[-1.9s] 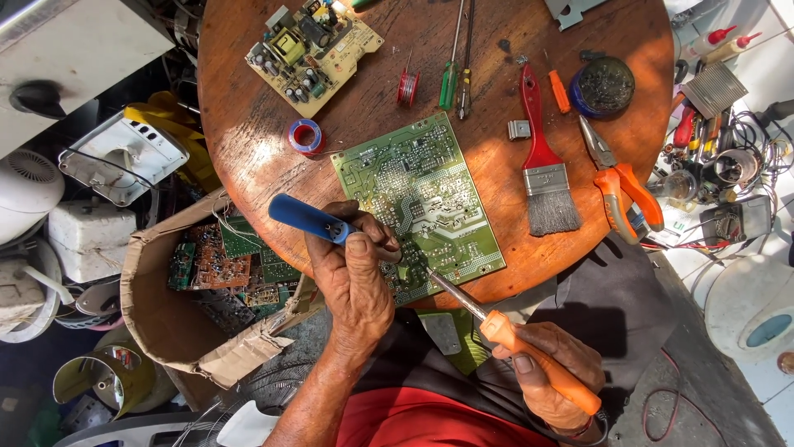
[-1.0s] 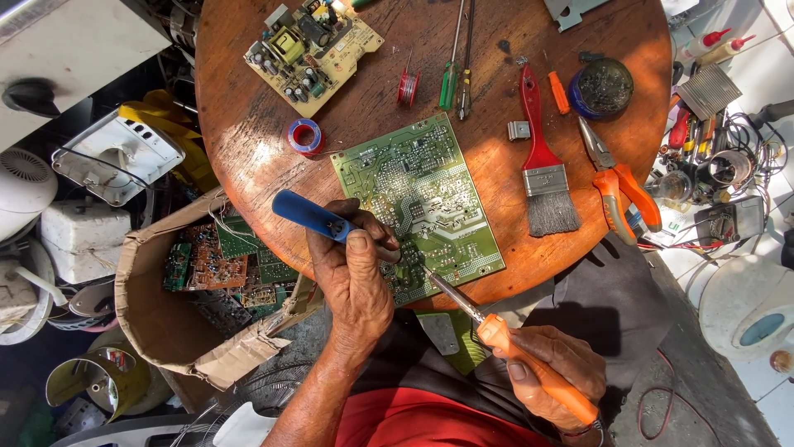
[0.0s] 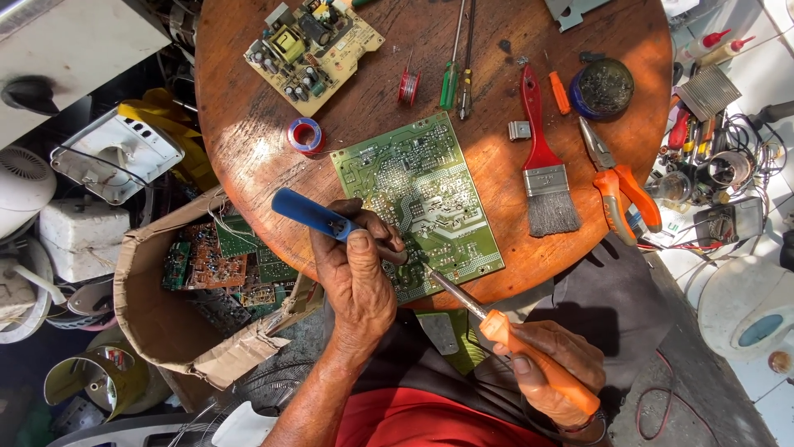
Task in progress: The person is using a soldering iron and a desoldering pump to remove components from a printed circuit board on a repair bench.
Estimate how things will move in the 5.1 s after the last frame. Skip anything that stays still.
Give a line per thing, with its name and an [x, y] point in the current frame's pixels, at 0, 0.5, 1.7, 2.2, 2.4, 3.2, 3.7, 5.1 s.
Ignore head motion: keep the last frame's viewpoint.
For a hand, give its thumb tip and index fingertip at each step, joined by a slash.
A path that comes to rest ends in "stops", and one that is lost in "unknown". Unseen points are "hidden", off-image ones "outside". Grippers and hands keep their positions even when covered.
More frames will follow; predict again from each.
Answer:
blue desoldering pump: [337, 227] [342, 227] [355, 230] [255, 236] [253, 254] [267, 242] [313, 239] [328, 218]
left hand: [357, 236]/[357, 208] [364, 236]/[363, 207] [376, 236]/[378, 216] [188, 267]/[274, 220] [163, 287]/[280, 251] [258, 243]/[276, 221] [320, 250]/[324, 227] [335, 227]/[335, 191]
right hand: [514, 353]/[514, 327] [513, 357]/[515, 330] [509, 357]/[512, 334] [515, 365]/[521, 336] [507, 366]/[513, 339] [529, 373]/[541, 345] [523, 365]/[525, 338] [520, 365]/[527, 339]

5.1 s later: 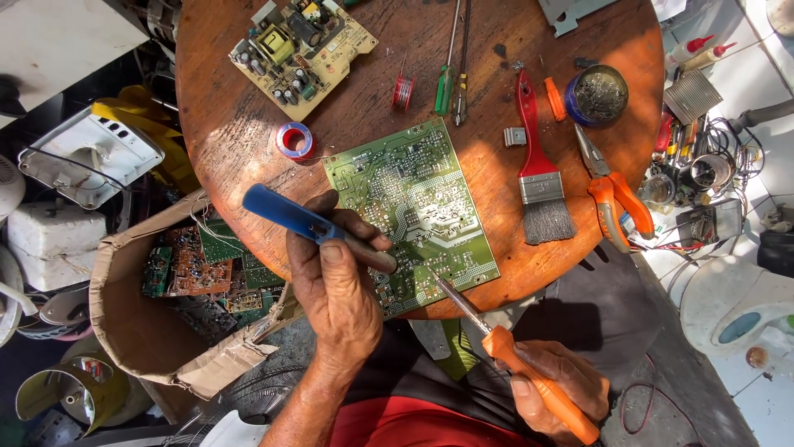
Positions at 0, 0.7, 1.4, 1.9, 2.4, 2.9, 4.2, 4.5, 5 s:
blue desoldering pump: [323, 231] [368, 228] [380, 234] [276, 254] [299, 245] [296, 255] [310, 240] [306, 236] [305, 246]
left hand: [330, 242]/[329, 202] [392, 236]/[380, 201] [398, 244]/[399, 211] [199, 278]/[294, 247] [279, 256]/[318, 243] [282, 256]/[319, 246] [312, 249]/[327, 220] [313, 248]/[326, 214] [330, 270]/[318, 214]

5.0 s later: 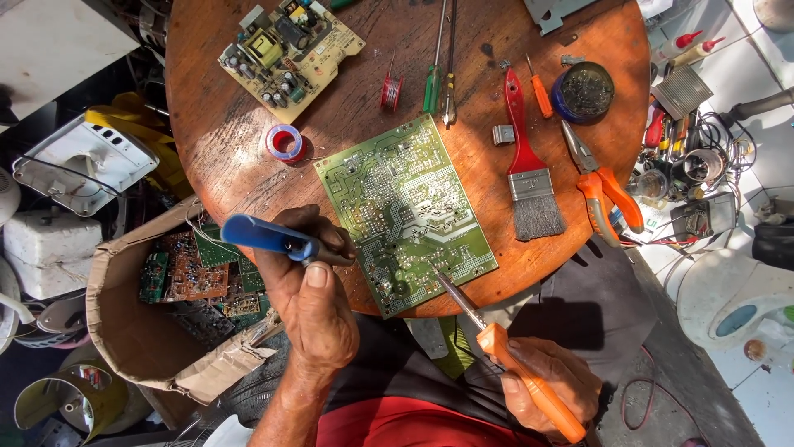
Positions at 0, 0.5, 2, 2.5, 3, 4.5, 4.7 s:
blue desoldering pump: [295, 246] [326, 230] [398, 229] [264, 265] [271, 284] [359, 217] [359, 216]
orange-handled soldering iron: [505, 351] [509, 350] [510, 349] [520, 357] [519, 361] [514, 344] [511, 341]
left hand: [320, 269]/[309, 215] [346, 255]/[337, 196] [411, 242]/[419, 214] [187, 286]/[295, 263] [259, 291]/[290, 265] [365, 218]/[362, 195] [366, 216]/[362, 193]
right hand: [510, 373]/[515, 347] [512, 377]/[518, 344] [511, 369]/[520, 346] [521, 376]/[530, 353] [521, 386]/[529, 352] [515, 363]/[521, 340] [512, 361]/[520, 338]

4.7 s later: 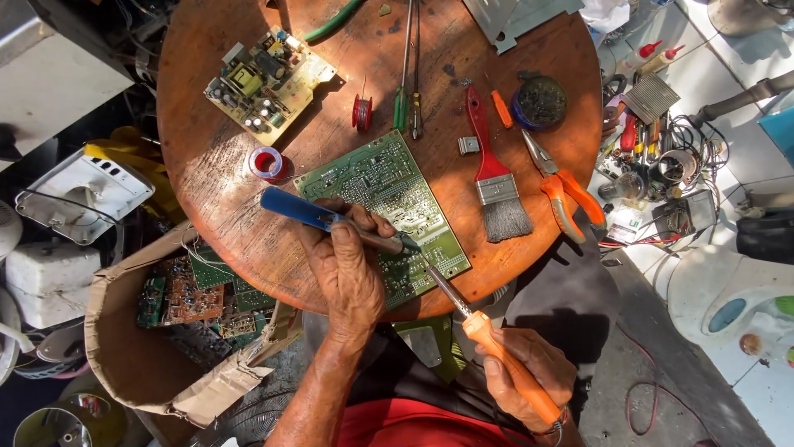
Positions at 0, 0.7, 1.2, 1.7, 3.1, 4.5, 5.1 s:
blue desoldering pump: [334, 223] [298, 212] [377, 144] [255, 233] [332, 221] [284, 252] [288, 241]
orange-handled soldering iron: [489, 338] [489, 336] [490, 339] [489, 339] [491, 339] [494, 347] [498, 354]
left hand: [338, 223]/[336, 203] [308, 211]/[299, 192] [408, 132]/[398, 135] [255, 217]/[246, 200] [344, 211]/[334, 198] [233, 244]/[314, 259] [274, 252]/[289, 221]
right hand: [490, 357]/[497, 334] [492, 353]/[492, 345] [495, 356]/[496, 337] [492, 355]/[502, 337] [496, 357]/[503, 336] [498, 363]/[503, 342] [502, 371]/[511, 351]

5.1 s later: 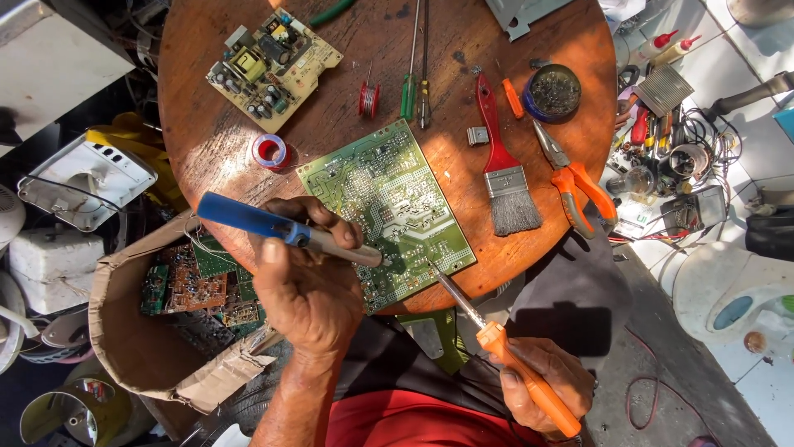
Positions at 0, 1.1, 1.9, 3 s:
blue desoldering pump: [293, 232] [334, 242] [339, 230] [378, 227]
left hand: [278, 244]/[294, 212] [336, 242]/[347, 227] [336, 231]/[348, 213] [403, 229]/[394, 211]

